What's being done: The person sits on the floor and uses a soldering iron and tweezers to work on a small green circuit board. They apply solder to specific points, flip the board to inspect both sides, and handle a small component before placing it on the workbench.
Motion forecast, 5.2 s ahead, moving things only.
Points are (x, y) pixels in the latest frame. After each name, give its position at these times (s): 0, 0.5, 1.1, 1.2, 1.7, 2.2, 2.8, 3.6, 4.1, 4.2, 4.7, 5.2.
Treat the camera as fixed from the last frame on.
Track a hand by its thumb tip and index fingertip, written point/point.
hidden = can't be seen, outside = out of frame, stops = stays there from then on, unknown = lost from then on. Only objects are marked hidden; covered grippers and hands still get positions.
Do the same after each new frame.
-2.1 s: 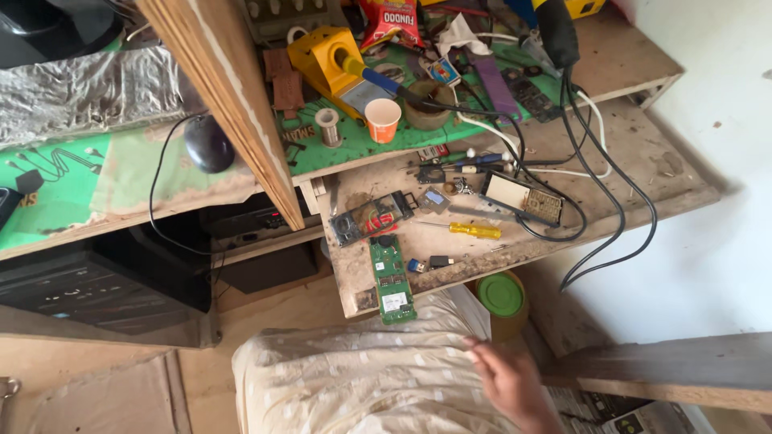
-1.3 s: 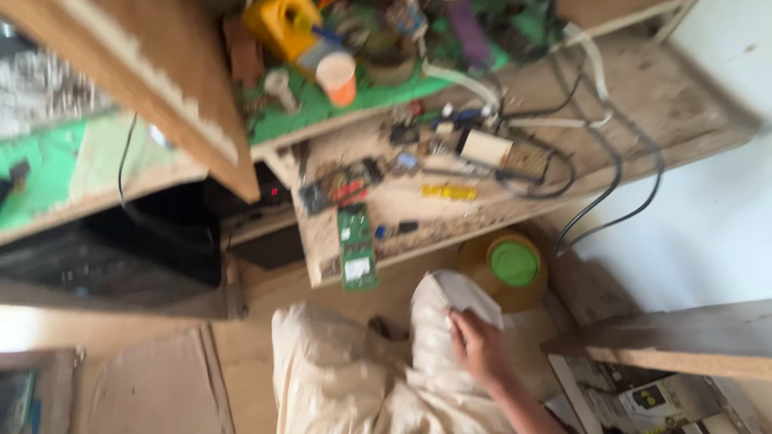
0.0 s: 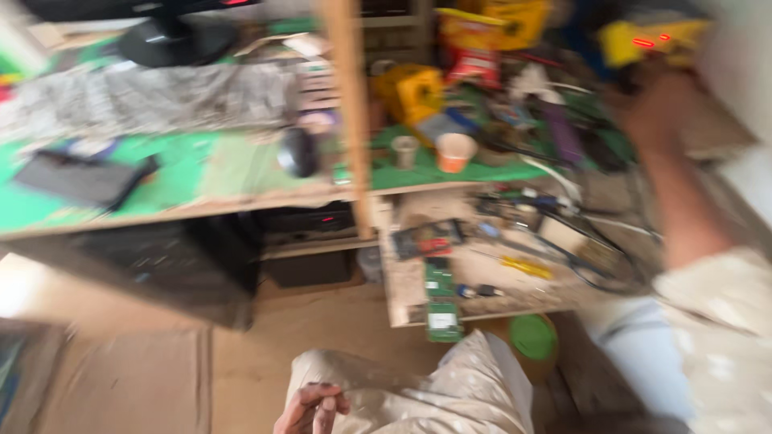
metal tweezers: hidden hidden hidden hidden (583, 301) (458, 373) (466, 360) (475, 344) (466, 342) (464, 341) (540, 295) (522, 307)
black and yellow hot air soldering handpiece: (639, 78) (576, 186) (515, 290) (495, 309) (457, 398) (463, 382) (468, 366) (449, 370) (459, 365) (446, 365) (449, 361) (436, 363)
left hand: (330, 384)/(337, 376) (348, 395)/(354, 389) (485, 354)/(493, 324) (477, 358)/(480, 324) (479, 411)/(466, 400) (471, 387)/(465, 362) (468, 379)/(464, 365) (466, 373)/(458, 355) (465, 370)/(460, 353) (462, 372)/(459, 352) (465, 364)/(459, 350) (459, 366)/(443, 365)
right hand: (580, 68)/(622, 42) (525, 180)/(552, 173) (477, 281)/(473, 280) (483, 298)/(473, 296) (594, 305)/(553, 296) (447, 433)/(454, 394) (453, 353)/(472, 357) (451, 360)/(468, 355) (458, 303)/(472, 317) (438, 362)/(455, 349) (516, 284)/(507, 289) (488, 296)/(494, 292)

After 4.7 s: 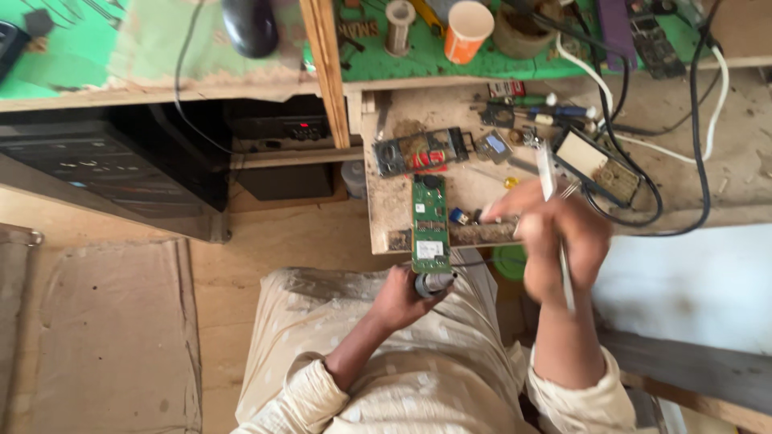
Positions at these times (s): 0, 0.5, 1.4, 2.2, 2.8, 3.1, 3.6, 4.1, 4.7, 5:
green circuit board: (431, 223) (431, 223) (431, 232) (418, 214) (425, 217) (431, 170) (427, 211) (424, 247) (420, 233) (420, 233)
metal tweezers: (557, 229) (523, 238) (442, 200) (414, 179) (445, 187) (454, 139) (439, 180) (424, 216) (536, 222) (579, 321)
black and yellow hot air soldering handpiece: (432, 283) (419, 286) (420, 295) (421, 296) (422, 298) (422, 299) (421, 297) (414, 301) (414, 304) (428, 308)
left hand: (449, 289)/(444, 275) (442, 292)/(426, 289) (442, 303)/(426, 300) (442, 303)/(426, 300) (444, 306)/(428, 302) (443, 306)/(429, 302) (443, 303)/(428, 299) (439, 304)/(424, 303) (440, 309)/(424, 305) (438, 316)/(435, 300)
right hand: (530, 215)/(514, 219) (486, 224)/(493, 219) (446, 200)/(399, 195) (442, 183)/(401, 181) (455, 211)/(415, 180) (464, 174)/(451, 148) (460, 193)/(424, 177) (434, 222)/(413, 214) (481, 201)/(493, 202) (635, 367)/(538, 291)

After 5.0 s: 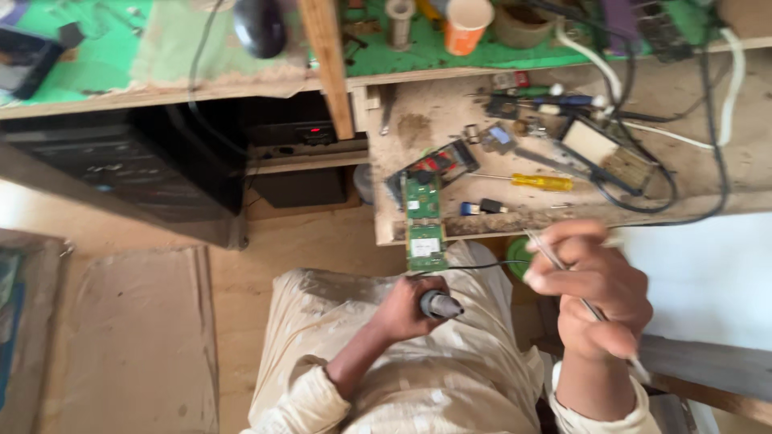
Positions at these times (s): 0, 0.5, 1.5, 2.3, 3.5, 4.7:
metal tweezers: (586, 301) (517, 280) (554, 254) (503, 267) (587, 228) (537, 257)
black and yellow hot air soldering handpiece: (439, 305) (452, 284) stops
left hand: (449, 313)/(446, 297) (458, 294)/(457, 272) (454, 295)/(455, 277) (456, 297)/(448, 275) stops
right hand: (645, 343)/(544, 274) (470, 298)/(469, 267) (508, 256)/(497, 247) (460, 295)/(488, 278) (597, 230)/(573, 263) (497, 265)/(493, 263)

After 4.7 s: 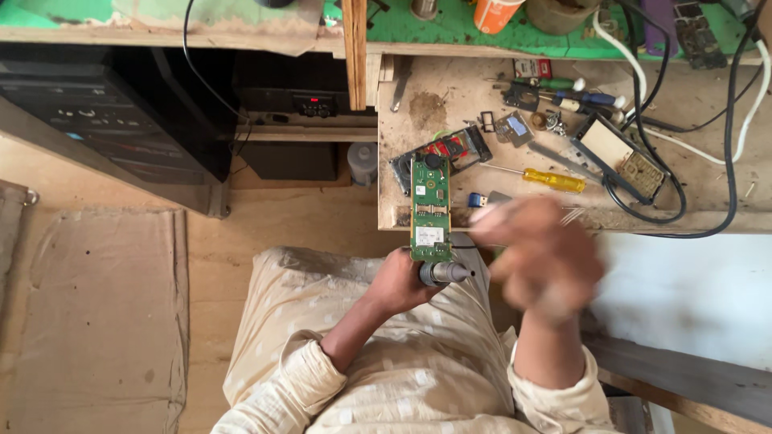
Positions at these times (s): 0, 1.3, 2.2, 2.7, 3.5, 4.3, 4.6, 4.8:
metal tweezers: (552, 259) (530, 242) (554, 276) (569, 297) (517, 275) (518, 277) (469, 299) (522, 243)
black and yellow hot air soldering handpiece: (443, 274) (437, 272) (437, 273) (438, 273) (433, 272) (436, 274) (420, 278) (433, 276)
right hand: (511, 264)/(502, 260) (520, 249)/(502, 258) (427, 261)/(421, 249) (556, 269)/(531, 231) (509, 258)/(496, 274) (525, 236)/(507, 234) (484, 260)/(460, 251) (521, 255)/(491, 242)

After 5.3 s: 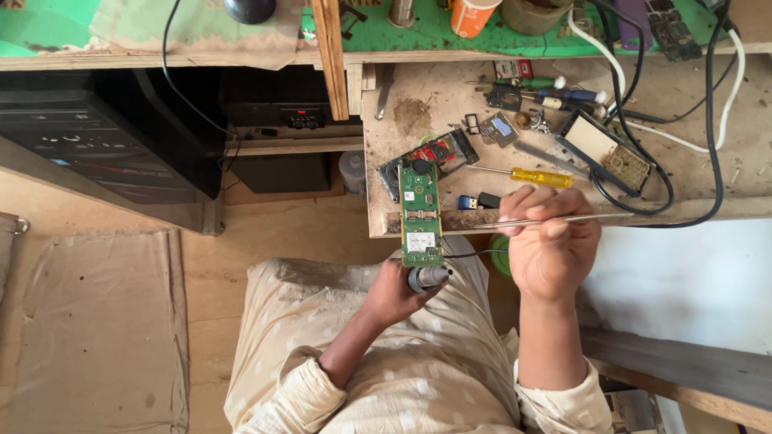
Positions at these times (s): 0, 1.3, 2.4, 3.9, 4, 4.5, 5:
metal tweezers: (543, 222) (494, 258) (568, 226) (535, 248) (530, 251) (522, 253) (521, 254)
right hand: (539, 229)/(522, 230) (496, 264)/(477, 256) (553, 224)/(523, 218) (528, 258)/(532, 247) (516, 260)/(523, 247) (502, 258)/(511, 246) (500, 259)/(508, 247)

